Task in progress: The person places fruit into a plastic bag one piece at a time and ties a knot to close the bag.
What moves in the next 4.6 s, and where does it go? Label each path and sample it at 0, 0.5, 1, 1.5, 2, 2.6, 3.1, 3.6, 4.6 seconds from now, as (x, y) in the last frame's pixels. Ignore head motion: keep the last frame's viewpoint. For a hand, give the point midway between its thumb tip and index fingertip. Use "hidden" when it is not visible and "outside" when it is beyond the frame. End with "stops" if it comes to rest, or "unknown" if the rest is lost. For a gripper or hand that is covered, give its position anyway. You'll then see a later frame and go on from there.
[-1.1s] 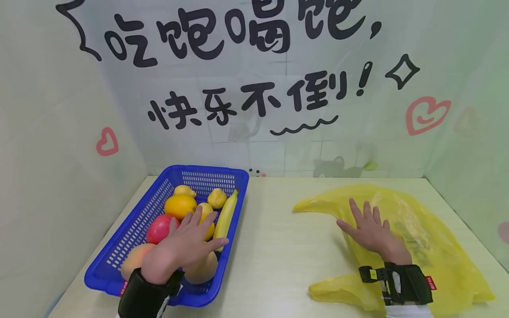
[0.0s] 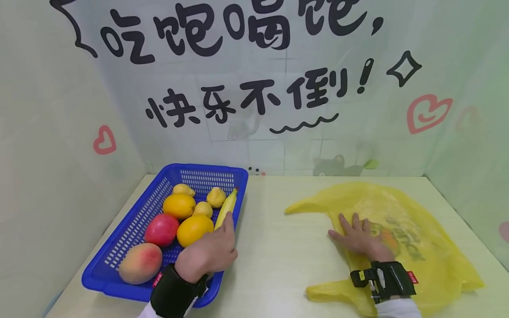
blue plastic basket: (173, 231) (183, 232) (194, 232) stops
yellow plastic bag: (391, 241) (378, 240) (376, 240) (374, 239) (375, 240) (371, 241) (365, 238) (357, 240) (352, 239)
pale peach: (205, 267) (205, 267) (205, 267) (205, 267) (222, 258) (220, 262) (219, 261) (221, 258) (220, 256)
left hand: (229, 230) (241, 232) (251, 232) (230, 233) (225, 256) (223, 255) (224, 259) stops
right hand: (329, 220) (318, 222) unknown

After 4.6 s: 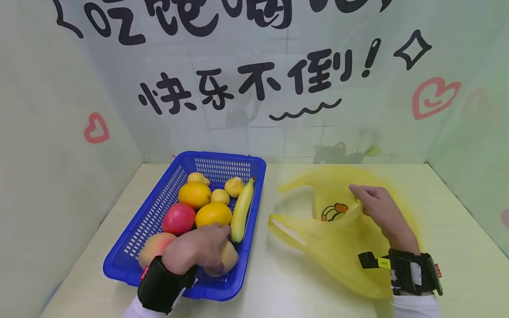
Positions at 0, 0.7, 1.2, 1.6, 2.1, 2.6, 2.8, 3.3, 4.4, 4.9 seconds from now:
yellow plastic bag: (354, 230) (352, 229) (353, 230) (353, 228) (350, 226) (348, 225) (348, 225) (342, 223) (349, 219) (356, 214)
pale peach: (220, 257) (220, 237) (230, 222) (265, 205) (303, 198) (328, 205) (333, 209) hidden hidden hidden
left hand: (225, 251) (225, 233) (234, 217) (266, 201) (302, 194) (326, 201) (329, 206) (328, 220) (324, 235) (305, 236)
right hand: (347, 195) (345, 191) (345, 191) (347, 190) (347, 190) (347, 189) (347, 188) (347, 188) (368, 176) (389, 167)

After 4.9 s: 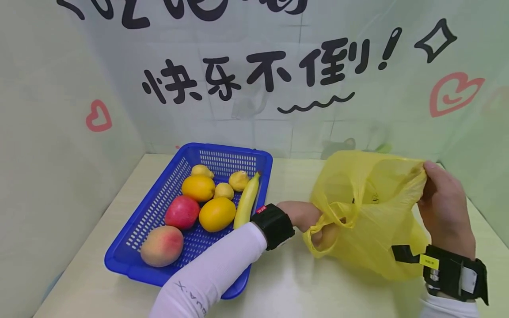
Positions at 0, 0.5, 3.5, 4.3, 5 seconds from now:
yellow plastic bag: (368, 215) (359, 220) (363, 217) stops
left hand: (312, 235) (329, 229) (223, 217) (222, 217) (230, 207)
right hand: (407, 167) (375, 175) (394, 173) stops

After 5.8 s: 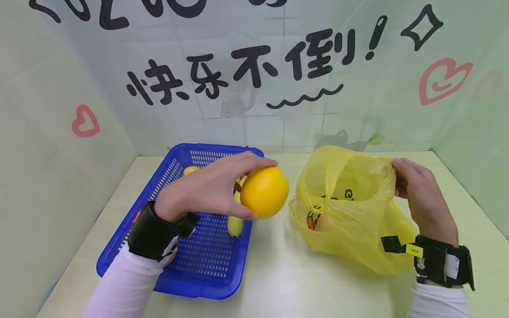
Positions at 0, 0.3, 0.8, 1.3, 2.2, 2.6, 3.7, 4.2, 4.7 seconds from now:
orange-yellow citrus fruit: (264, 191) (298, 186) (362, 191) (357, 184) (337, 187) (336, 190) (341, 193) stops
left hand: (264, 190) (296, 186) (356, 189) (352, 181) (336, 183) (334, 185) (335, 192) (330, 178) (305, 161)
right hand: (381, 165) (381, 166) (379, 167) (374, 167) (368, 168) (371, 166) stops

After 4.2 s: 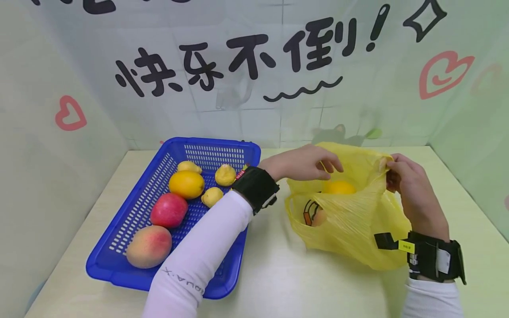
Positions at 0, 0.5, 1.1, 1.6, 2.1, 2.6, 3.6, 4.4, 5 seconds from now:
orange-yellow citrus fruit: (187, 184) (187, 184) (187, 184) (187, 184) (189, 185) (193, 184) (201, 175) (245, 154) (296, 162)
left hand: (329, 174) (304, 157) (234, 160) (203, 182) (198, 187) (199, 185) (207, 174) (246, 155) (294, 164)

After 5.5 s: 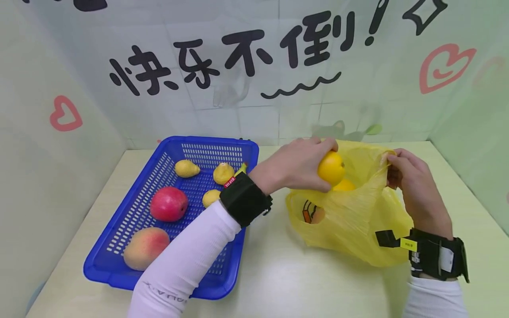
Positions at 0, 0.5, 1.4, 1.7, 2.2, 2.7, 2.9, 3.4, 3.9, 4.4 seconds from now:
orange-yellow citrus fruit: (329, 168) (334, 177) (337, 185) (334, 187) (332, 189) (331, 192) (331, 192) (331, 192) (326, 190) (326, 190)
left hand: (326, 168) (330, 177) (335, 181) (334, 181) (331, 185) (327, 192) (327, 191) (327, 192) (326, 186) (305, 167)

